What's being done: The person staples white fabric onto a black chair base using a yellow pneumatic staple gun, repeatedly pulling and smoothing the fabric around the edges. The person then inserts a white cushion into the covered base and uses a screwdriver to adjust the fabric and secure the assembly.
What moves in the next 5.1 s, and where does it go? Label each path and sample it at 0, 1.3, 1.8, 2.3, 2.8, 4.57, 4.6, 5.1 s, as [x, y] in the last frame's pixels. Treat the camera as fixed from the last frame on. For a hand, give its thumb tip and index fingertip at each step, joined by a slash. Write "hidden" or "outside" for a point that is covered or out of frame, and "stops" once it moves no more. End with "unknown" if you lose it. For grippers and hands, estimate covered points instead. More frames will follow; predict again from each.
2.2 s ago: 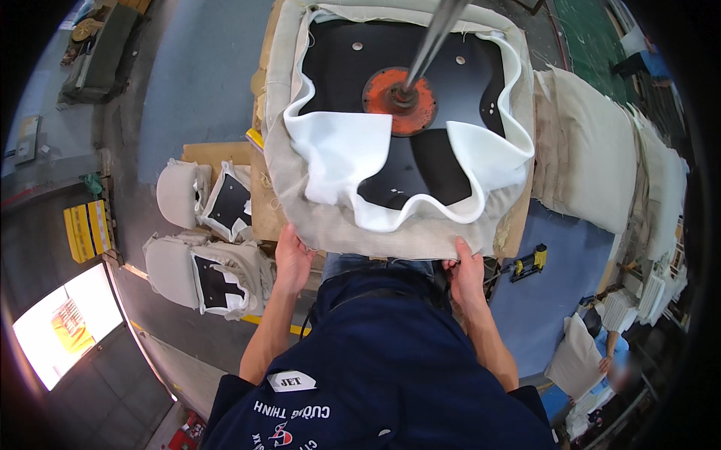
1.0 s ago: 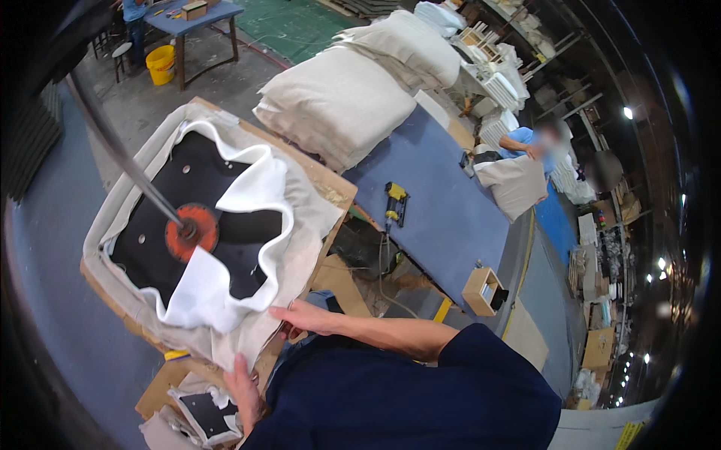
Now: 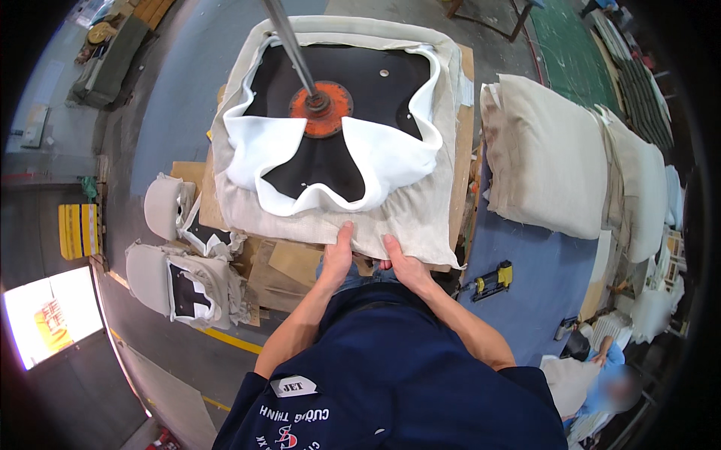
black chair seat with beige fabric cover and white padding: [336, 135] [343, 141] [345, 137] [384, 127] [386, 122] [350, 106] [358, 104] [348, 106]
yellow pneumatic staple gun: [493, 281] [493, 281] [493, 281] [493, 281] [493, 274] [378, 194] [395, 197] [408, 216]
left hand: [345, 221]/[356, 219] [362, 245]/[364, 240] [355, 269]/[355, 266] [370, 239]/[374, 219] [331, 163]/[337, 165] [337, 150]/[336, 143] [338, 150]/[336, 143] [385, 183]/[376, 161]
right hand: [387, 233]/[378, 250] [409, 232]/[401, 244] [403, 236]/[395, 247] [393, 259]/[385, 233] [481, 266]/[499, 277] [380, 219]/[399, 183] [390, 223]/[408, 186] [394, 231]/[403, 198]

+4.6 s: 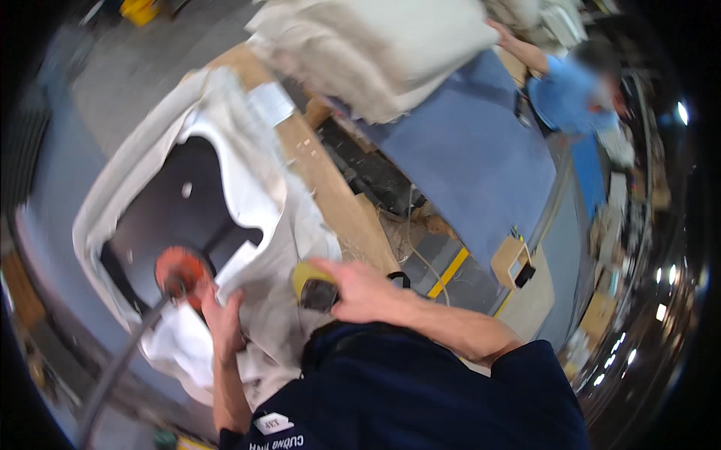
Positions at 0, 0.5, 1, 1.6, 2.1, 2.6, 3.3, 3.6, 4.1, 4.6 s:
black chair seat with beige fabric cover and white padding: [201, 242] [200, 262] [203, 262] [200, 269] [202, 265] [202, 254] [205, 258] [200, 256] [202, 253] [203, 239]
yellow pneumatic staple gun: [315, 287] [338, 269] [317, 274] [315, 266] [312, 255] [348, 231] [302, 226] [329, 211] [298, 218] [289, 194]
left hand: [240, 291]/[232, 287] [295, 271]/[269, 270] [272, 243]/[254, 238] [263, 271]/[250, 280] [262, 274]/[256, 285] [281, 252]/[269, 258] [278, 255]/[275, 260] [269, 230]/[263, 237] [276, 238]/[275, 235] [280, 215]/[282, 215]
right hand: [337, 303]/[311, 259] [344, 288]/[317, 258] [321, 291]/[309, 281] [321, 283]/[313, 274] [314, 270]/[312, 261] [350, 251]/[332, 238] [317, 240]/[306, 233] [340, 230]/[320, 220] [318, 233]/[295, 219] [304, 211]/[296, 189]

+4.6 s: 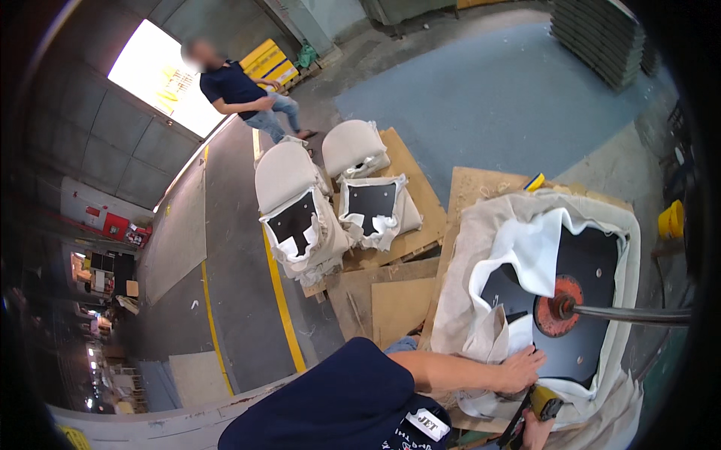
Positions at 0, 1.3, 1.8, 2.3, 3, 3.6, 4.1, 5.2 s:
black chair seat with beige fabric cover and white padding: [541, 306] [550, 305] [558, 319] [556, 320] [554, 316] [547, 323] [561, 340] [568, 345]
yellow pneumatic staple gun: [542, 404] [545, 400] [559, 415] [562, 404] [549, 406] [526, 413] [490, 409] [476, 409]
left hand: [528, 385]/[524, 382] [526, 377]/[527, 366] [554, 380]/[555, 372] [551, 374]/[560, 366] [502, 354]/[517, 343] [479, 336]/[491, 312] [544, 340]/[545, 338] [533, 368]/[540, 363]
right hand: [528, 411]/[537, 403] [535, 403]/[537, 400] [548, 416]/[548, 414] [554, 406]/[552, 406] [538, 409]/[537, 408] [514, 420]/[520, 412] [474, 420]/[503, 404] [465, 406]/[488, 411]

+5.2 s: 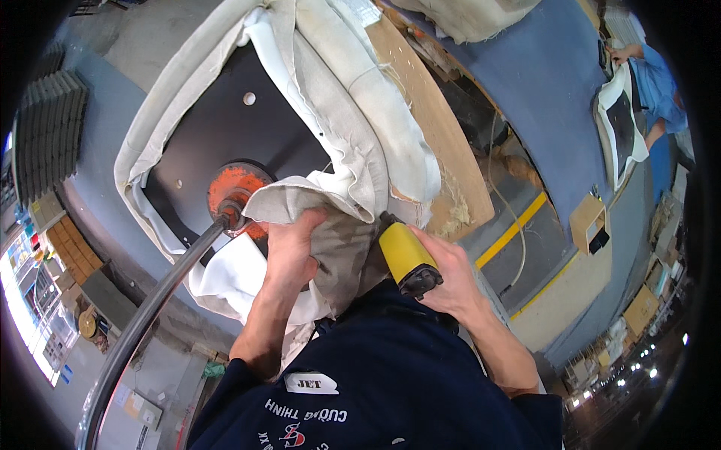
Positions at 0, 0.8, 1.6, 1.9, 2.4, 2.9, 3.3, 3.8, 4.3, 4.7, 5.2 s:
black chair seat with beige fabric cover and white padding: [270, 169] [266, 157] [259, 161] [261, 168] [262, 155] [257, 151] [256, 146] [254, 150] [256, 160] [257, 154] [257, 153]
yellow pneumatic staple gun: [408, 258] [380, 245] [411, 239] [412, 235] [392, 240] [381, 238] [372, 238] [412, 239] [410, 236] [383, 243] [376, 248]
left hand: [322, 213]/[316, 190] [319, 164]/[319, 148] [330, 222]/[326, 222] [344, 206]/[335, 225] [299, 175]/[308, 199] [303, 149]/[313, 172] [314, 132]/[312, 165] [314, 144]/[308, 160] [331, 204]/[328, 217] [319, 190]/[327, 190] [321, 182]/[328, 181]
right hand: [405, 280]/[410, 228] [392, 274]/[394, 214] [410, 264]/[416, 208] [406, 257]/[417, 200] [393, 266]/[398, 203] [382, 261]/[390, 204] [382, 268]/[384, 206] [407, 257]/[411, 205] [408, 251]/[410, 201] [381, 269]/[386, 208] [378, 274]/[382, 204]

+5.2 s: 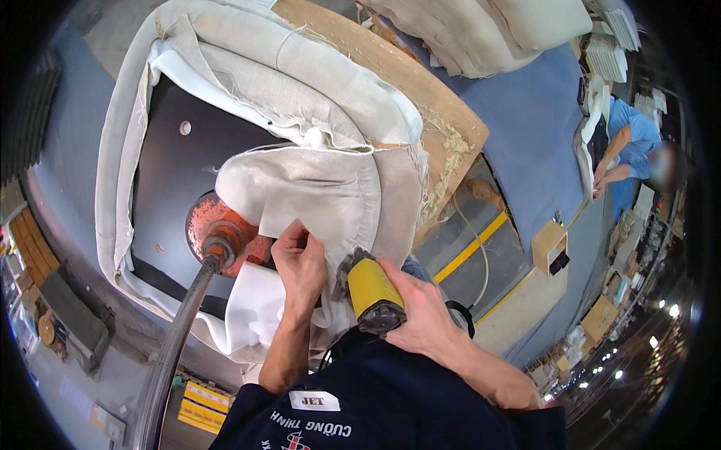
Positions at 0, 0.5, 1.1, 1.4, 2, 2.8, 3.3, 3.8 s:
black chair seat with beige fabric cover and white padding: [248, 186] [253, 180] [269, 215] [290, 236] [280, 258] [268, 219] [302, 253] [283, 237]
yellow pneumatic staple gun: [373, 294] [364, 288] [450, 271] [474, 267] [450, 300] [389, 298] [383, 306] [374, 343]
left hand: [317, 223]/[323, 221] [304, 213]/[311, 198] [295, 194]/[268, 164] [339, 210]/[348, 178] [429, 292]/[441, 283] [318, 334]/[299, 301] [359, 302]/[368, 288] [312, 323]/[314, 296]
right hand: [375, 317]/[380, 251] [376, 316]/[374, 256] [455, 288]/[456, 249] [467, 288]/[478, 256] [433, 311]/[443, 295] [382, 312]/[391, 283] [376, 322]/[392, 290] [364, 365]/[383, 312]

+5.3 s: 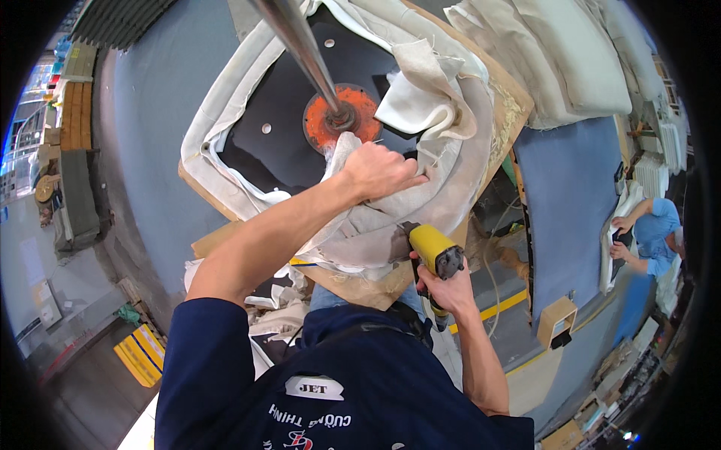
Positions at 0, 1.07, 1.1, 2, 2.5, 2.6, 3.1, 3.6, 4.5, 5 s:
black chair seat with beige fabric cover and white padding: [338, 129] [324, 138] [325, 137] [331, 138] [340, 130] [339, 129] [341, 130] [332, 133] [338, 125] [337, 124]
yellow pneumatic staple gun: [434, 253] [424, 233] [428, 235] [433, 222] [438, 216] [447, 236] [446, 230] [445, 211] [476, 191] [457, 180]
left hand: [421, 183]/[391, 174] [405, 180]/[378, 178] [404, 180]/[378, 178] [392, 185]/[368, 186] [382, 190]/[362, 188] [380, 189]/[363, 187] [404, 183]/[384, 182] [402, 188]/[385, 186] [399, 183]/[383, 184] [397, 182]/[383, 182]
right hand: [420, 268]/[415, 253] [412, 248]/[413, 238] [414, 249]/[414, 238] [422, 236]/[427, 226] [430, 233]/[433, 218] [433, 250]/[435, 235] [440, 250]/[436, 233] [436, 226]/[440, 213] [462, 210]/[460, 198] [450, 204]/[453, 201]

